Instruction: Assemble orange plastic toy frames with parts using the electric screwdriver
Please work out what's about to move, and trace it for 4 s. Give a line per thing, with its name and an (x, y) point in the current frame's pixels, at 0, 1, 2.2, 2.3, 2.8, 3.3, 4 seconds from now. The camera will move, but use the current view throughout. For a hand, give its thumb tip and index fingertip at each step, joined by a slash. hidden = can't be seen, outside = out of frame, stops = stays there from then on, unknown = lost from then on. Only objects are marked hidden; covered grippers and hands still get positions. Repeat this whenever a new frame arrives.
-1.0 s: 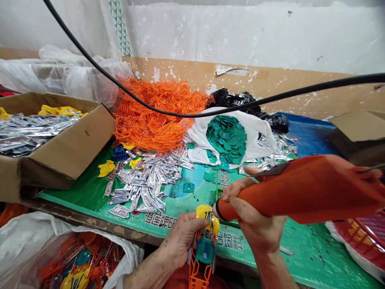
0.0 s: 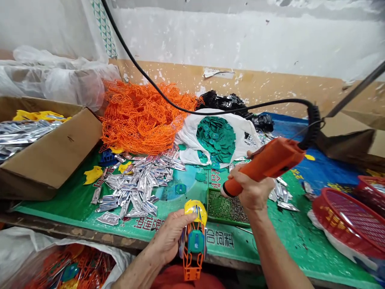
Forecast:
orange electric screwdriver: (263, 165) (254, 166) (270, 178) (271, 179) (263, 185) (259, 185) (259, 176)
left hand: (201, 214)/(201, 218) (202, 211)/(202, 214) (199, 211)/(198, 212) (199, 211)/(198, 212) (198, 211)/(193, 215) (199, 212)/(196, 214) (199, 210)/(199, 212)
right hand: (233, 168)/(242, 164) (226, 170)/(235, 165) (225, 190)/(238, 162) (224, 191)/(238, 163) (219, 194)/(231, 169) (217, 195)/(226, 169) (228, 181)/(233, 181)

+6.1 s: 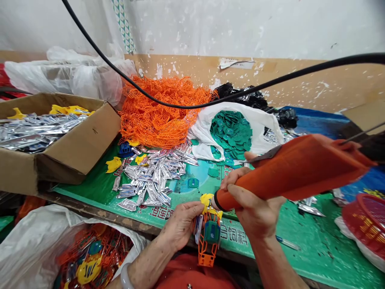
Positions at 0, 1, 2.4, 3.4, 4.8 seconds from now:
orange electric screwdriver: (289, 171) (280, 174) (285, 180) (342, 130) (342, 130)
orange toy car body with yellow hood and teal roof: (209, 230) (208, 231) (206, 232) (210, 239) (192, 235)
left hand: (209, 206)/(208, 210) (209, 206)/(210, 206) (210, 212)/(210, 206) (205, 223)/(206, 214) (177, 222)/(179, 209)
right hand: (230, 183)/(244, 158) (225, 184)/(239, 161) (227, 187)/(243, 161) (272, 183)/(314, 163) (215, 241)/(219, 216)

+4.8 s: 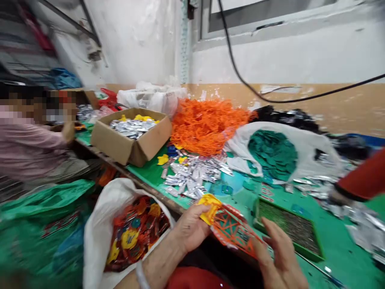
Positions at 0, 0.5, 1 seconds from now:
orange toy car body with yellow hood and teal roof: (230, 227) (187, 242) (139, 224)
left hand: (218, 209)/(220, 200) (173, 227)/(176, 219) (120, 222)/(119, 213)

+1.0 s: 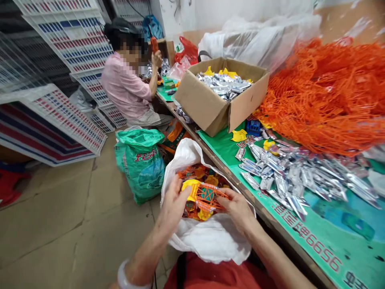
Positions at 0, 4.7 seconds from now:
white woven sack of toy bodies: (202, 207) (190, 221)
right hand: (214, 196)/(211, 194) (235, 239)/(231, 249)

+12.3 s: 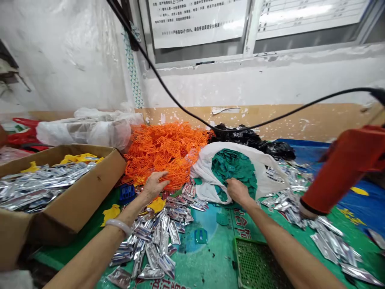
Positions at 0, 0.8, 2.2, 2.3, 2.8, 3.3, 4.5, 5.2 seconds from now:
bare orange plastic toy frame: hidden (170, 176) (210, 279) (213, 278) (211, 281) (212, 286) (216, 288) outside
teal plastic roof piece: hidden (223, 232) (226, 279) (232, 277) (229, 285) outside outside outside
left hand: (168, 180)/(169, 174) (170, 177)/(170, 171) (208, 258)/(206, 250) (214, 268)/(211, 251) (217, 277)/(213, 260) (219, 278)/(223, 266) (219, 280)/(226, 274) outside/(233, 283)

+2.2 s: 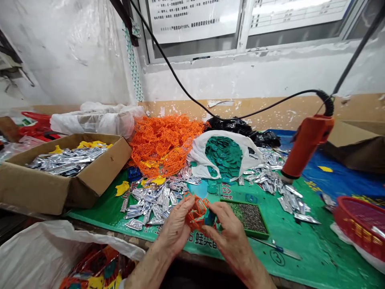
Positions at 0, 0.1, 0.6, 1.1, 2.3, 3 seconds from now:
bare orange plastic toy frame: (197, 213) (199, 213) (199, 217) (199, 221) (202, 223) (205, 227)
teal plastic roof piece: (209, 217) (213, 217) (211, 220) (208, 223) (209, 229) (209, 230)
left hand: (195, 199)/(196, 200) (199, 204)/(200, 201) (202, 211)/(201, 208) (203, 213)/(208, 211) (204, 216)/(210, 215) (214, 230)/(214, 221)
right hand: (204, 222)/(203, 206) (206, 222)/(205, 207) (208, 225)/(207, 206) (207, 228)/(202, 209) (209, 234)/(206, 218) (212, 236)/(213, 223)

